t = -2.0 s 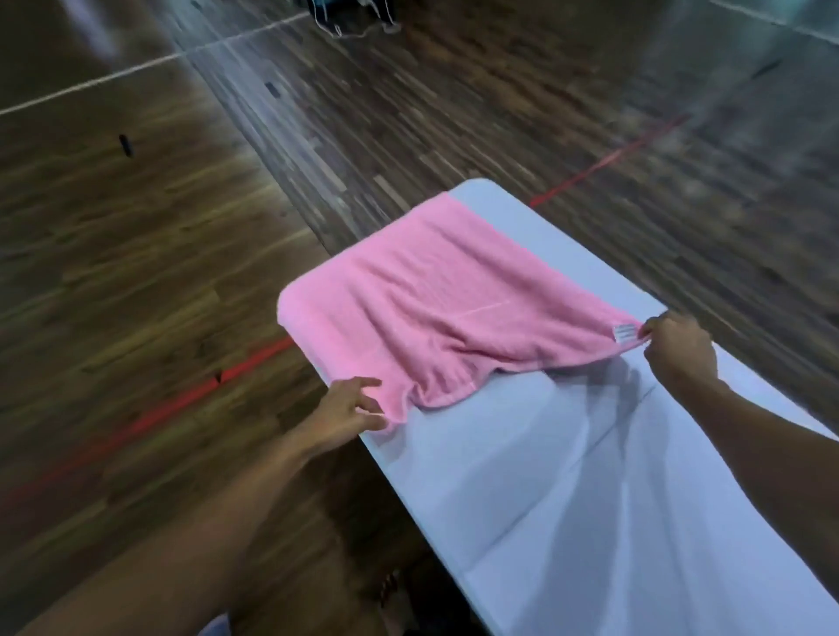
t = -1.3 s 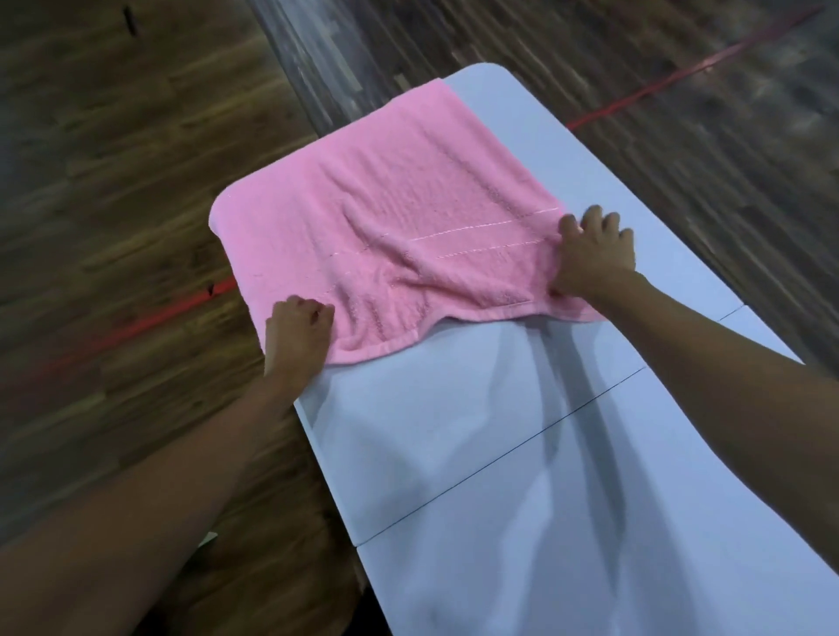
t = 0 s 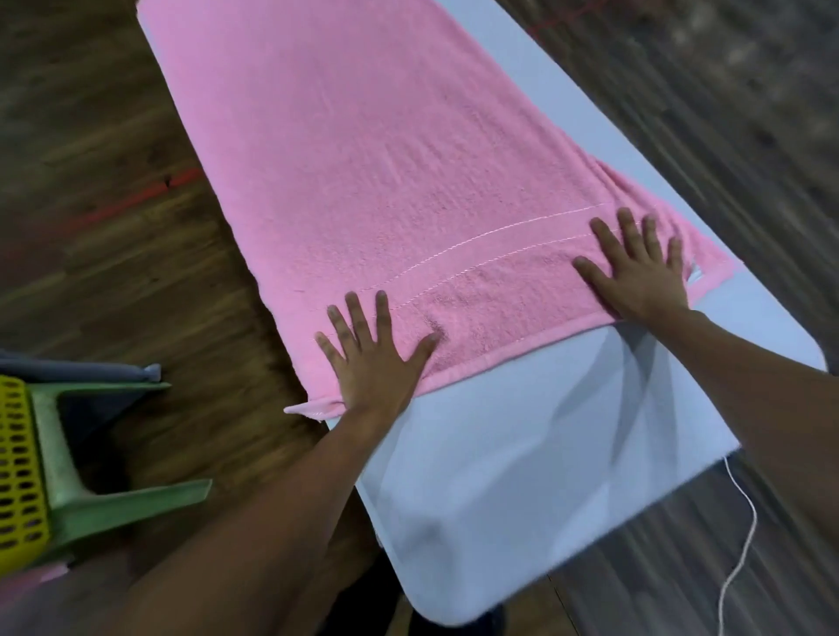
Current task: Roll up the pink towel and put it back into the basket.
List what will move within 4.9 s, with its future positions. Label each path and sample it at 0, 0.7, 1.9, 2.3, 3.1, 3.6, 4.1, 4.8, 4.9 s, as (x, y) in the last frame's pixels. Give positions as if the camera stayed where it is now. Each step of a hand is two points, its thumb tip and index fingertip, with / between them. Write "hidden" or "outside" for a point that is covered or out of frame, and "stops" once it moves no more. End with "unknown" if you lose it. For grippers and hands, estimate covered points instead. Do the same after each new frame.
pink towel: (387, 164) (438, 231) (403, 191) (403, 191) (403, 191) (394, 233) (392, 237) (401, 212) (401, 206)
left hand: (431, 337)/(375, 295) (540, 480)/(470, 432) outside outside (794, 287)/(780, 288) (803, 322)/(782, 316) (813, 324)/(778, 324) (822, 290)/(797, 299) (828, 281)/(805, 289)
right hand: (580, 259)/(597, 219) (690, 372)/(700, 321) outside outside (760, 193)/(748, 207) (723, 230)/(710, 260) (714, 262)/(696, 273) (780, 248)/(754, 263) (786, 251)/(762, 263)

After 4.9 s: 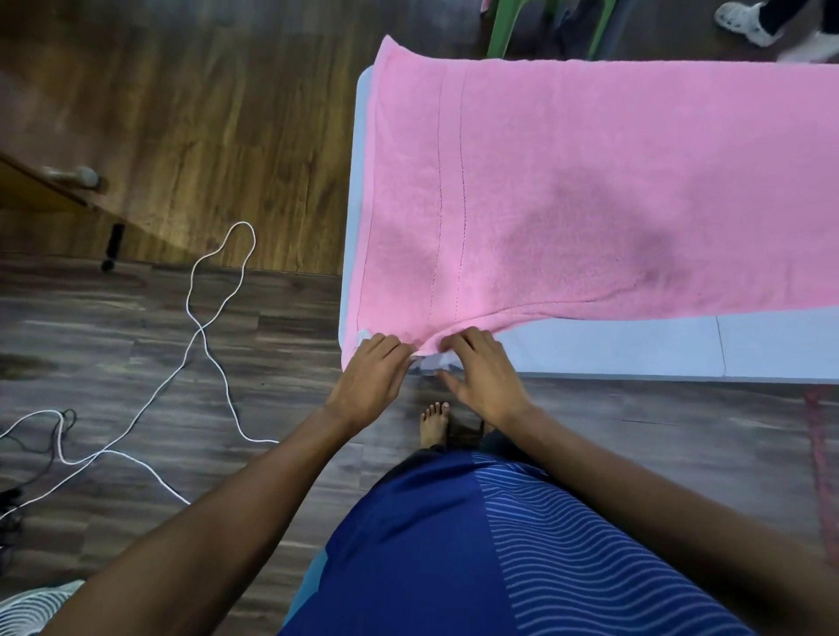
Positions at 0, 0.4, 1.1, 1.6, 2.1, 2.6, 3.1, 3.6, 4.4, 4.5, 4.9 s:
pink towel: (636, 190) (648, 199) (654, 204) (652, 217) (634, 234) (649, 220) (637, 223) (628, 236) (657, 237) (664, 236) (666, 232)
left hand: (409, 356)/(411, 352) (404, 368)/(404, 365) (465, 406)/(477, 392) (646, 401)/(652, 389) (610, 404)/(615, 403) (785, 420)/(781, 411) (836, 421)/(818, 403) outside outside outside outside
right hand: (442, 373)/(444, 350) (491, 367)/(489, 361) (598, 390)/(593, 369) (671, 392)/(664, 389) (782, 408)/(773, 400) (836, 413)/(814, 393) outside outside outside outside outside

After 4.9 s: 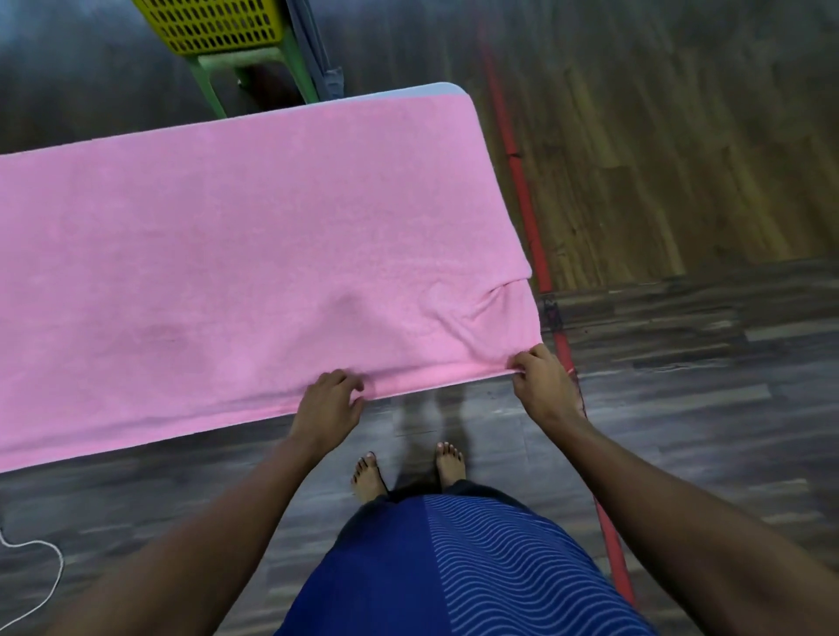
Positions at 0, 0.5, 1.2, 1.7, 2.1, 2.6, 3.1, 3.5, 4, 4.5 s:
pink towel: (236, 269) (262, 254) stops
left hand: (360, 399)/(359, 393) (370, 373)/(374, 341) (143, 414)/(146, 405) outside outside outside outside outside outside outside
right hand: (524, 377)/(512, 367) (510, 365)/(501, 354) (251, 340)/(236, 349) outside outside outside outside outside outside (41, 15)/(44, 9)

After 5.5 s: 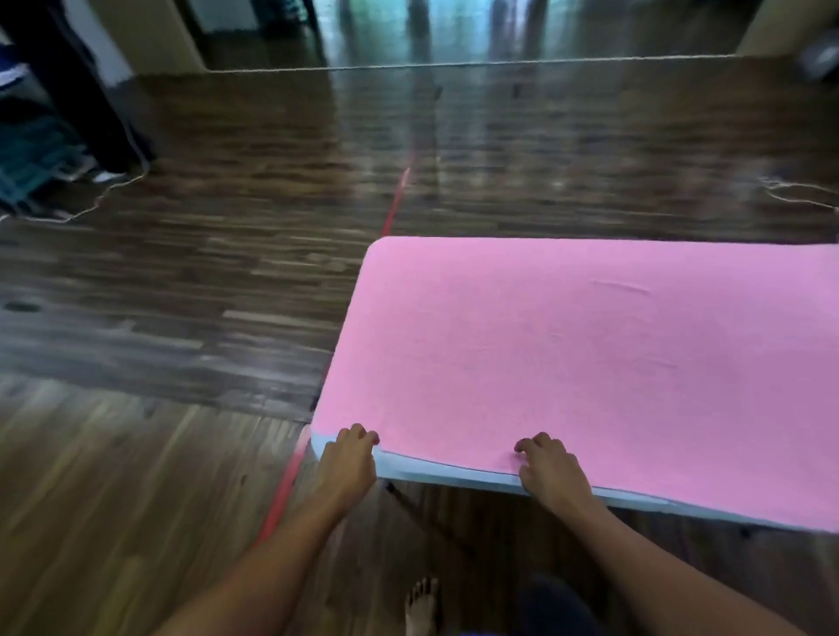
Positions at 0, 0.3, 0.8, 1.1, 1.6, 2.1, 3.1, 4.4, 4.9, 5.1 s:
pink towel: (603, 361) (608, 358) (596, 357) (600, 366) (597, 374) (628, 363) stops
left hand: (364, 455)/(374, 439) (326, 437)/(347, 414) (326, 450)/(334, 444) (314, 469)/(320, 466) (301, 501)/(311, 495) (377, 464)/(385, 461) outside outside outside outside
right hand: (527, 461)/(519, 443) (518, 463)/(515, 444) (518, 464)/(512, 458) (507, 499)/(504, 495) (506, 522)/(501, 520) (561, 524)/(559, 518) outside outside outside outside

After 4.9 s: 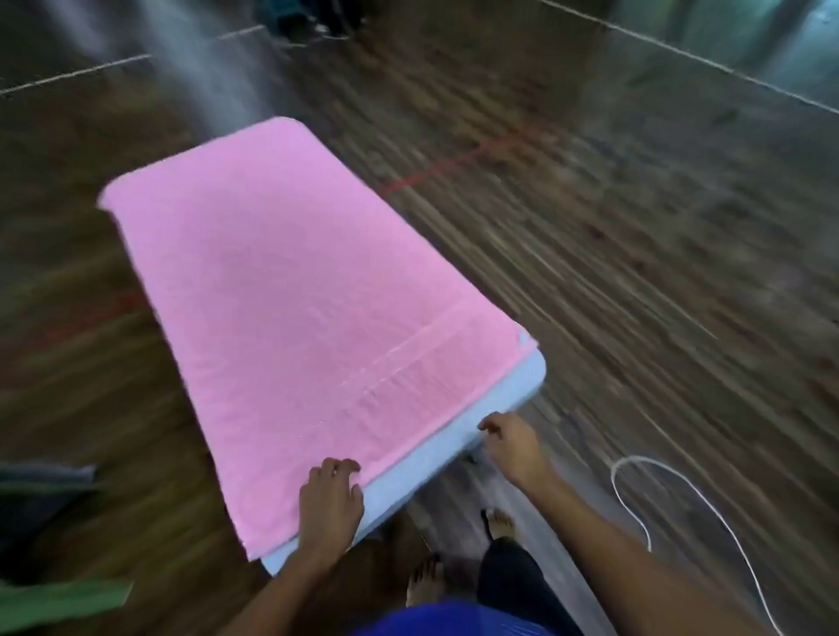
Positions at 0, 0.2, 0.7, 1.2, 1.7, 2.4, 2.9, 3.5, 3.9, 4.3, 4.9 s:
pink towel: (288, 288) (288, 288) (307, 273) stops
left hand: (354, 497)/(355, 482) (344, 524)/(340, 500) (330, 559)/(326, 515) (307, 567)/(305, 530) (279, 531)/(290, 525) (298, 554)/(292, 520) (280, 525)/(289, 519) (297, 530)/(290, 516) (281, 527)/(286, 514) (275, 518)/(275, 500) (285, 508)/(288, 512)
right hand: (488, 436)/(481, 434) (504, 396)/(485, 382) (520, 388)/(499, 379) (511, 396)/(494, 383) (498, 357)/(496, 363) (508, 370)/(494, 359) (502, 353)/(500, 364) (507, 375)/(494, 365) (492, 356)/(494, 361) (503, 359)/(492, 349) (493, 347)/(492, 350)

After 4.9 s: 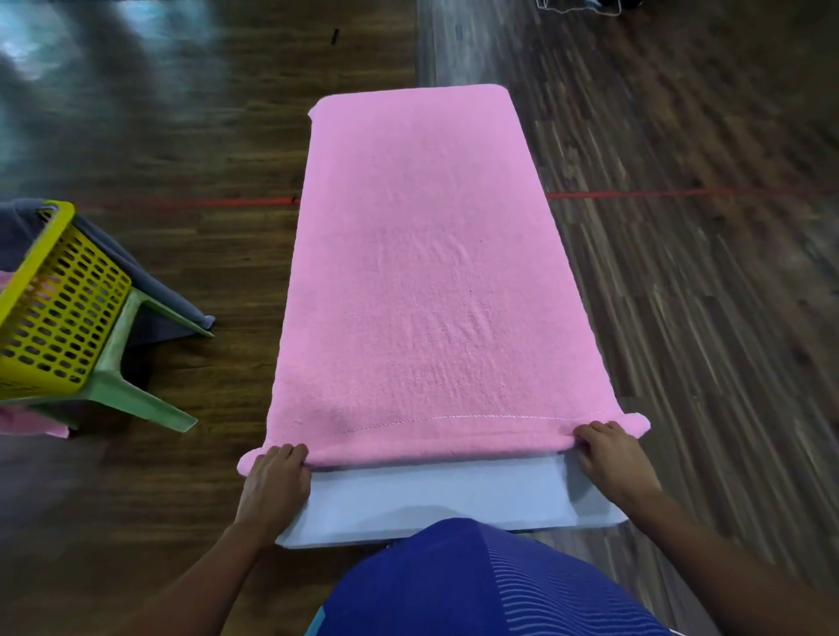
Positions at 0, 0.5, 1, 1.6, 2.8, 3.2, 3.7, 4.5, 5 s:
left hand: (297, 473)/(298, 477) (292, 475)/(300, 453) (297, 452)/(297, 467) (295, 475)/(301, 446) (291, 452)/(293, 458) (291, 444)/(298, 427) (294, 431)/(298, 432) (305, 454)/(311, 435) (307, 444)/(313, 432)
right hand: (587, 449)/(584, 450) (589, 463)/(573, 441) (576, 432)/(575, 438) (585, 456)/(570, 429) (581, 417)/(580, 429) (586, 440)/(574, 423) (571, 407)/(565, 407) (561, 435)/(559, 426) (583, 429)/(572, 414)

